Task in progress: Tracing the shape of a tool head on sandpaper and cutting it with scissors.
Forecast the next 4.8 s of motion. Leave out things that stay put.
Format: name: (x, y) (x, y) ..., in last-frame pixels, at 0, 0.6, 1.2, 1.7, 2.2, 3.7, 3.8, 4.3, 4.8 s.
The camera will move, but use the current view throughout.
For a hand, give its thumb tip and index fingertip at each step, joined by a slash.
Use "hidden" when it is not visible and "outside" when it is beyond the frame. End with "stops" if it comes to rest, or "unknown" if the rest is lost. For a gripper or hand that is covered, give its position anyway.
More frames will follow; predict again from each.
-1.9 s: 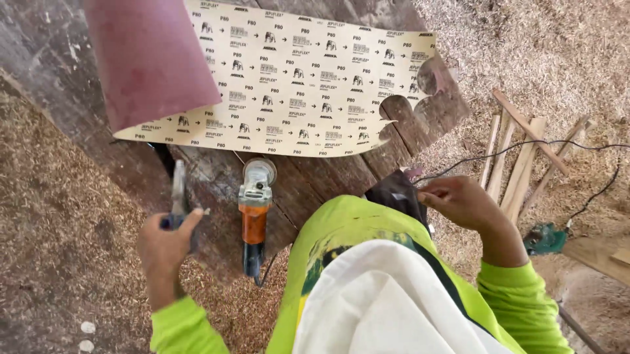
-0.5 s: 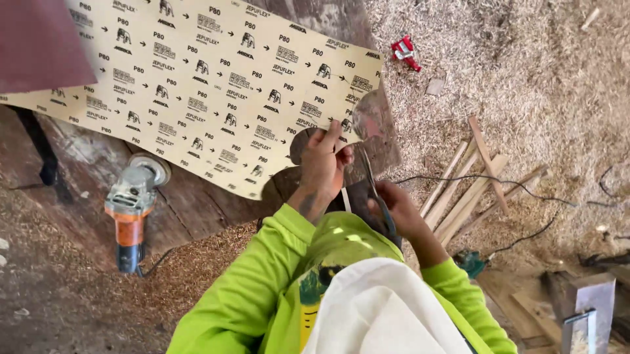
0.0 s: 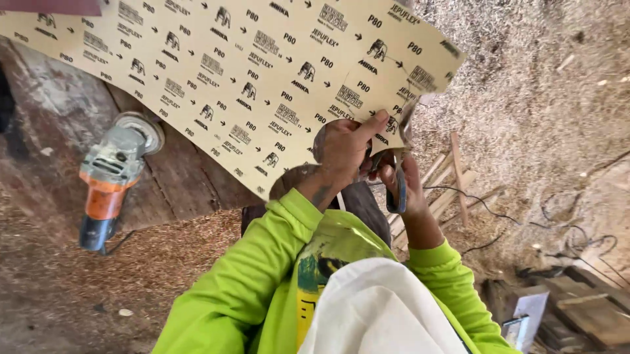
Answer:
blue-handled scissors: (398, 162) (411, 150) (415, 152) (402, 141) (404, 138) (404, 184) (406, 170) (406, 158) (415, 154)
sandpaper sheet with rolled end: (241, 79) (255, 83) (252, 81) (255, 80) (258, 78) (264, 67) (262, 65) (263, 66) (267, 73)
left hand: (381, 118)/(384, 131) (381, 111)/(384, 136) (377, 115)/(385, 127) (377, 112)/(383, 130) (389, 115)/(400, 145) (401, 114)/(398, 121) (398, 110)/(396, 119) (398, 107)/(394, 119) (387, 95)/(391, 90)
right hand: (386, 169)/(378, 157) (390, 163)/(396, 126) (404, 169)/(392, 150) (397, 160)/(385, 138) (396, 171)/(405, 132) (398, 200)/(395, 181) (399, 182)/(397, 165) (398, 167)/(399, 153) (406, 172)/(404, 153)

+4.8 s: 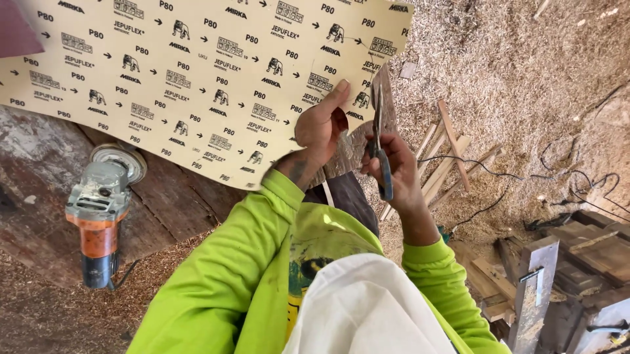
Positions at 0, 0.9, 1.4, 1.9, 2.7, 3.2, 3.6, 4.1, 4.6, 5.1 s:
blue-handled scissors: (378, 141) (376, 117) (378, 118) (375, 118) (371, 128) (365, 129) (365, 132) (359, 132) stops
sandpaper sheet with rolled end: (207, 79) (205, 84) (204, 87) (202, 92) (205, 99) (200, 101) (200, 107) (194, 109) (202, 111) (213, 111)
left hand: (339, 84)/(343, 76) (352, 88)/(359, 107) (351, 91)/(357, 110) (346, 98)/(353, 112) (337, 110)/(343, 120) (328, 117)/(339, 122) (327, 123)/(333, 134) (316, 128)/(327, 126) (309, 136)/(320, 135) (304, 136)/(313, 139)
right hand: (370, 161)/(368, 141) (367, 133)/(364, 119) (369, 136)/(368, 127) (369, 133)/(364, 119) (366, 143)/(363, 127) (362, 146)/(356, 132) (365, 150)/(357, 133) (361, 150)/(352, 134) (364, 157)/(357, 141) (361, 155)/(353, 138)

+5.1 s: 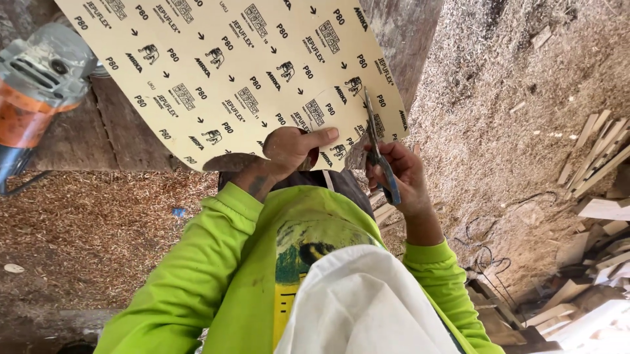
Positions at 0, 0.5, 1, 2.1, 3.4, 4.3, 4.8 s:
blue-handled scissors: (376, 148) (378, 146) (384, 142) (388, 166) (362, 129) (361, 134) (362, 135)
sandpaper sheet with rolled end: (251, 71) (250, 72) (254, 76) outside (292, 26) (286, 31) (296, 32)
left hand: (334, 131)/(336, 137) (332, 133)/(319, 151) (331, 134)/(319, 152) (330, 108)/(327, 87) (326, 100)/(324, 97) (319, 105)/(320, 101) (309, 98)/(317, 100)
right hand: (375, 167)/(369, 149) (379, 166)/(372, 148) (391, 165)/(382, 146) (389, 186)/(379, 170) (361, 146)/(363, 122) (364, 152)/(366, 131) (365, 156)/(364, 135)

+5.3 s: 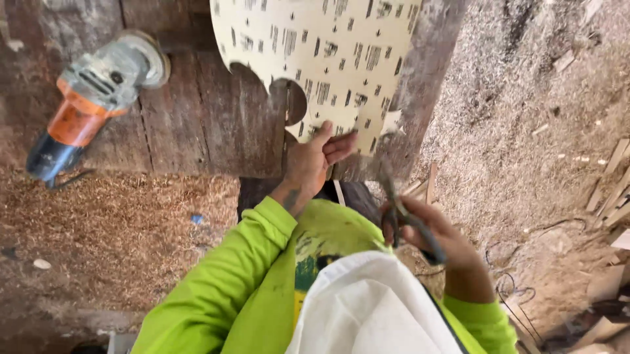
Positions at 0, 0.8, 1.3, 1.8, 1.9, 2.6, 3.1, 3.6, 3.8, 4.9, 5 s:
blue-handled scissors: (399, 211) (367, 127) (369, 127) (366, 131) (366, 130) (356, 134) (324, 135) (324, 136) (322, 133) (311, 131) (308, 130)
sandpaper sheet with rolled end: (320, 54) (323, 41) (323, 39) (318, 41) (318, 41) (315, 35) (295, 26) (293, 35) (295, 29) (280, 22) (278, 23)
left hand: (328, 124)/(341, 128) (324, 122)/(333, 112) (323, 120)/(326, 111) (317, 123)/(318, 113) (317, 125)/(319, 114) (319, 106)/(318, 100) (278, 102)/(276, 92) (278, 107)/(274, 99) (280, 106)/(276, 98) (262, 109)/(264, 99) (262, 110)/(262, 98)
right hand: (403, 229)/(378, 208) (371, 138)/(353, 139) (368, 140)/(355, 137) (367, 142)/(358, 144) (366, 142)/(358, 147) (356, 148)/(348, 145) (322, 156)/(310, 141) (321, 152)/(315, 145) (319, 148)/(314, 144) (314, 145)/(323, 140) (311, 144)/(321, 139)

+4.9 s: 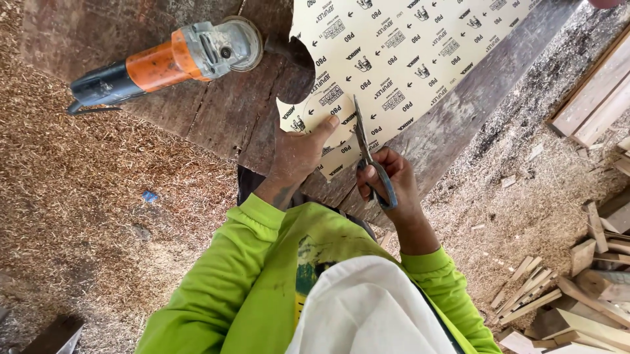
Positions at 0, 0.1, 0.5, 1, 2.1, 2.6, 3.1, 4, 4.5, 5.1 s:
blue-handled scissors: (366, 154) (366, 153) (366, 151) (367, 153) (381, 120) (361, 100) (362, 104) (369, 126) (350, 91) (349, 95)
sandpaper sheet with rolled end: (389, 61) (390, 62) (386, 61) (388, 61) (442, 7) (429, 3) outside outside outside outside
left hand: (336, 119)/(335, 110) (337, 119)/(336, 109) (334, 119)/(335, 114) (333, 121)/(333, 115) (338, 53)/(334, 37) (322, 55)/(318, 43) (324, 57)/(322, 46) (310, 65)/(309, 52) (310, 59)/(310, 47) (296, 44)/(289, 36)
right hand: (368, 167)/(370, 166) (370, 165)/(370, 164) (369, 163)/(370, 163) (368, 163)/(372, 164) (399, 144)/(382, 137) (371, 122)/(362, 121) (371, 126)/(363, 120) (387, 132)/(357, 132) (362, 102)/(345, 102) (353, 110)/(351, 114)

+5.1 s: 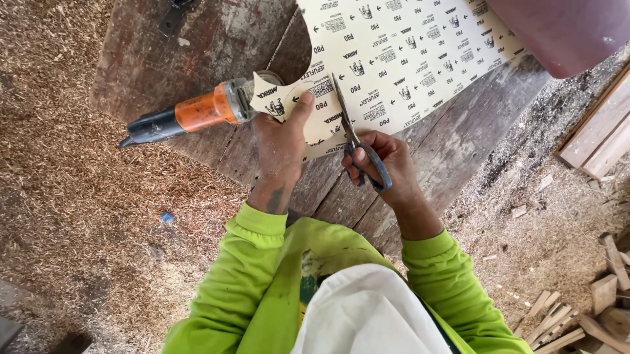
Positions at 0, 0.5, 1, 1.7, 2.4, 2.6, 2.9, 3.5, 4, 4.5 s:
blue-handled scissors: (352, 138) (356, 134) (355, 134) (351, 136) (348, 125) (343, 125) (343, 126) stops
sandpaper sheet with rolled end: (418, 59) (419, 57) (416, 55) (418, 52) (414, 53) (411, 52) (410, 51) (410, 50) (404, 51) (401, 50)
left hand: (309, 97)/(303, 89) (309, 90)/(304, 81) (310, 93)/(309, 85) (308, 94)/(307, 88) (300, 92)/(299, 90) (296, 93)/(286, 93) (296, 95)/(293, 89) (296, 95)/(295, 94) (293, 100)/(287, 89) (291, 99)/(290, 97)
right hand: (356, 150)/(354, 153) (361, 152)/(359, 149) (361, 152)/(358, 150) (355, 152)/(352, 149) (359, 135)/(353, 139) (352, 136)/(349, 141) (349, 140)/(348, 145) (351, 143)/(350, 147) (347, 140)/(349, 145) (347, 148)/(351, 146)

